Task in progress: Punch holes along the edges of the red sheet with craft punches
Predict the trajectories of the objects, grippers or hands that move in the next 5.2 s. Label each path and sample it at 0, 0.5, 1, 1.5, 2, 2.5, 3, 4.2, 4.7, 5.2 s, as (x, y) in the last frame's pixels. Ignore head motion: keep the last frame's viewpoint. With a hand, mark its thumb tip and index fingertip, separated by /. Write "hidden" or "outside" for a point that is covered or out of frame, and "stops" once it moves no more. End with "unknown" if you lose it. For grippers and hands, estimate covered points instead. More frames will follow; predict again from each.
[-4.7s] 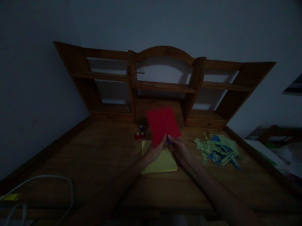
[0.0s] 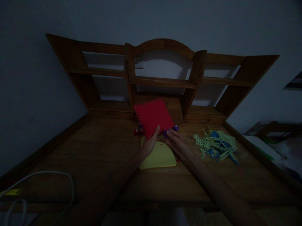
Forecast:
red paper sheet: hidden (158, 119) (158, 120) (158, 120) (158, 122) (157, 125) hidden (153, 115) (154, 115) (150, 114)
purple craft punch: (166, 134) (166, 134) (166, 134) (166, 134) (169, 135) (166, 133) (169, 133) (177, 129) (180, 131) (165, 131)
right hand: (167, 133)/(166, 133) (168, 132)/(167, 134) (168, 131)/(168, 137) (168, 131)/(168, 137) (169, 132)/(170, 137) (169, 131)/(165, 136) (172, 128)/(167, 131) (180, 127)/(177, 130) (180, 128)/(182, 139) (166, 135)/(165, 131)

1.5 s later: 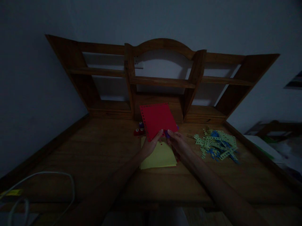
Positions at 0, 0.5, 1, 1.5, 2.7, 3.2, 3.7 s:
red paper sheet: (158, 120) (158, 122) (157, 125) hidden (153, 115) (154, 115) (150, 114)
purple craft punch: (167, 134) (169, 135) (166, 133) (169, 132) (177, 129) (180, 131) (165, 131)
left hand: (161, 130)/(162, 131) (165, 133)/(167, 135) (162, 130)/(165, 134) unknown
right hand: (169, 131)/(168, 137) (170, 132)/(170, 137) (169, 131)/(165, 135) (172, 127)/(167, 131) (180, 127)/(177, 130) (180, 128)/(182, 139) (166, 135)/(165, 131)

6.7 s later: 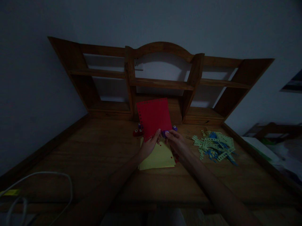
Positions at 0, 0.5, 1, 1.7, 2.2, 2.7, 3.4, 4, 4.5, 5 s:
red paper sheet: (157, 118) (158, 119) (158, 120) (159, 121) (157, 122) (156, 121) (148, 118) (147, 117) (147, 118) (144, 117)
purple craft punch: (165, 134) (166, 134) (165, 135) (165, 135) (166, 136) (166, 135) (166, 137) (168, 134) (168, 133) (180, 127)
right hand: (166, 134)/(165, 134) (167, 133)/(165, 132) (167, 133)/(166, 136) (167, 133)/(166, 135) (168, 134)/(167, 136) (168, 133)/(166, 137) (167, 132)/(162, 135) (170, 129)/(165, 135) (172, 129)/(164, 139) (180, 126)/(180, 125)

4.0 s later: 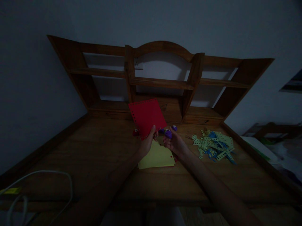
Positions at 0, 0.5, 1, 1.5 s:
red paper sheet: (147, 117) (147, 117) (143, 116) (153, 120)
purple craft punch: (168, 133) (168, 133) (179, 127) (179, 131)
left hand: (154, 126)/(157, 135) (154, 125)/(158, 136) (152, 124)/(155, 131) (161, 131)/(161, 136)
right hand: (170, 129)/(165, 134) (171, 128)/(163, 139) (180, 125)/(180, 124) (177, 130)/(178, 130)

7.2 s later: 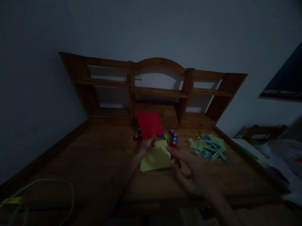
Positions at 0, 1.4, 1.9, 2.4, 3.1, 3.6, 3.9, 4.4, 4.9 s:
red paper sheet: (150, 124) (149, 122) (155, 124) (155, 124) (153, 124) (154, 125) (155, 125) (125, 118) (118, 115)
left hand: (155, 133)/(155, 138) (157, 132)/(158, 139) (162, 136)/(162, 143) (161, 137)/(162, 143) (159, 134)/(160, 139) (162, 137)/(162, 141) (162, 138)/(161, 141) (136, 125)/(141, 131) (129, 123)/(135, 129)
right hand: (175, 164)/(168, 149) (173, 132)/(172, 134) (171, 134)/(171, 135) (170, 134)/(170, 136) (171, 133)/(171, 135) (170, 133)/(171, 135) (171, 133)/(171, 134) (165, 131)/(163, 131) (137, 136)/(136, 135)

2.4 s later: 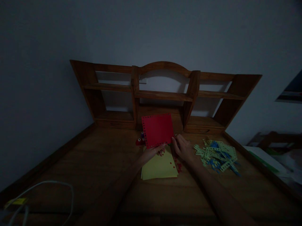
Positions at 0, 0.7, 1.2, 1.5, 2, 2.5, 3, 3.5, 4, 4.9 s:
red paper sheet: (158, 129) (156, 129) (157, 130) (158, 130) (128, 122) (120, 120) (142, 122) (155, 127) (151, 127) (149, 125)
red craft punch: (138, 142) (138, 142) (138, 142) (138, 142) hidden hidden (170, 137) (171, 141) (166, 142) (167, 142)
left hand: (164, 144)/(165, 149) (162, 140)/(163, 145) (165, 143)/(165, 147) (165, 144)/(164, 147) (138, 130)/(143, 136) (131, 128)/(138, 134) (151, 131)/(154, 137) (162, 139)/(161, 145) (159, 138)/(157, 146) (156, 135)/(157, 144)
right hand: (174, 140)/(174, 143) (175, 139)/(175, 142) (174, 140)/(175, 142) (175, 139)/(175, 140) (168, 137)/(167, 137) (140, 141)/(138, 139) (169, 139)/(171, 133) (167, 144)/(171, 137) (167, 146)/(167, 139) (168, 144)/(166, 142)

